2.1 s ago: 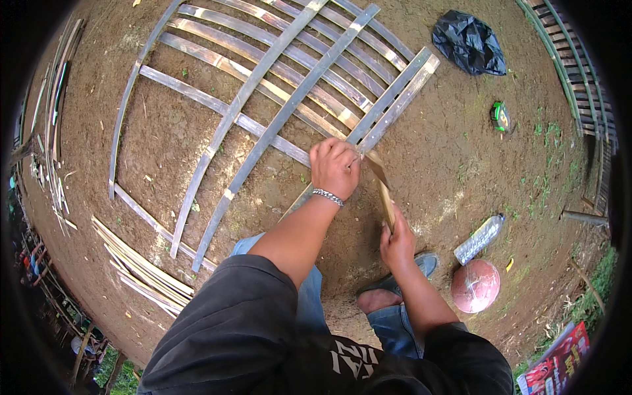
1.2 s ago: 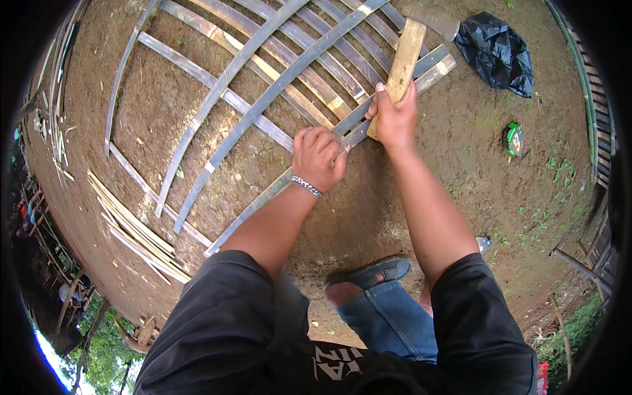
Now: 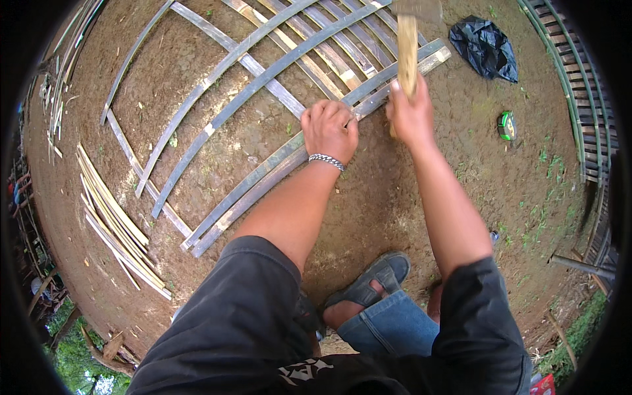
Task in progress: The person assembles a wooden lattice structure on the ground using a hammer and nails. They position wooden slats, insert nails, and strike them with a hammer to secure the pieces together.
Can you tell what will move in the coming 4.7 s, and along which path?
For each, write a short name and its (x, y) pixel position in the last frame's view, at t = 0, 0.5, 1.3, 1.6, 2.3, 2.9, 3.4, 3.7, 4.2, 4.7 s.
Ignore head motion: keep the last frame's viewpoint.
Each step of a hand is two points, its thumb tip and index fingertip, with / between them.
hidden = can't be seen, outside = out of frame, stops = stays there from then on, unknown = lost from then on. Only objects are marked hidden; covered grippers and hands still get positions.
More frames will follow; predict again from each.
hatchet with wooden handle: (408, 54) (381, 146) (392, 145) (383, 145) (389, 56) (394, 123) (398, 134) (394, 141) (391, 145) (395, 139)
left hand: (351, 120)/(349, 120) (352, 119)/(350, 118) (352, 117)/(350, 116) (352, 119)/(349, 117) (342, 138)/(342, 121) (353, 163)/(341, 128) stops
right hand: (393, 84)/(408, 71) (388, 184)/(394, 158) (389, 183)/(399, 157) (388, 185)/(395, 157) (371, 95)/(400, 71) (393, 161)/(404, 135) (397, 176)/(408, 149) (392, 175)/(403, 149) stops

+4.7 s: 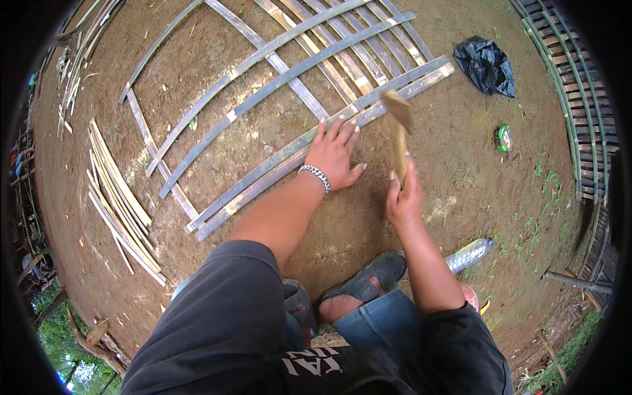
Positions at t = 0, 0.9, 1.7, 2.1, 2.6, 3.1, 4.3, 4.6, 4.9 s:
hatchet with wooden handle: (399, 143) (437, 151) (439, 163) stops
grey bamboo cross slat: (273, 58) (273, 58) (271, 57) (284, 51) stops
left hand: (361, 166)/(353, 128) (340, 153)/(344, 130) (314, 98)/(286, 97) (324, 99)/(297, 96) (327, 99)/(299, 96) (327, 99)/(300, 96) (329, 97)/(304, 94) (325, 98)/(303, 93) (326, 113)/(311, 101)
right hand: (391, 177)/(404, 155) (424, 175)/(441, 155) (334, 148)/(348, 135) (335, 145)/(347, 134) (339, 142)/(349, 134) stops

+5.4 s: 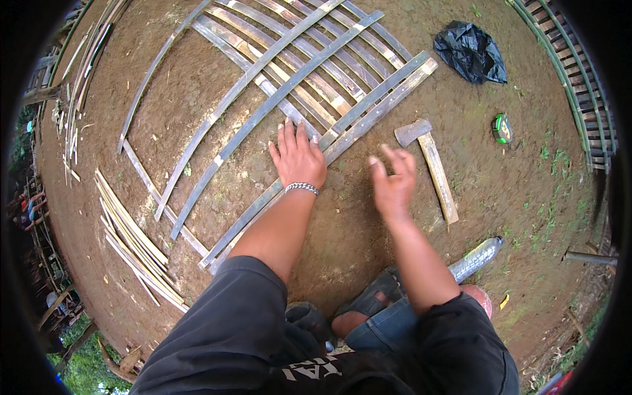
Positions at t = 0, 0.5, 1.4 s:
right hand: (374, 159)/(382, 147) (487, 65)/(484, 59) (479, 67)/(483, 65)

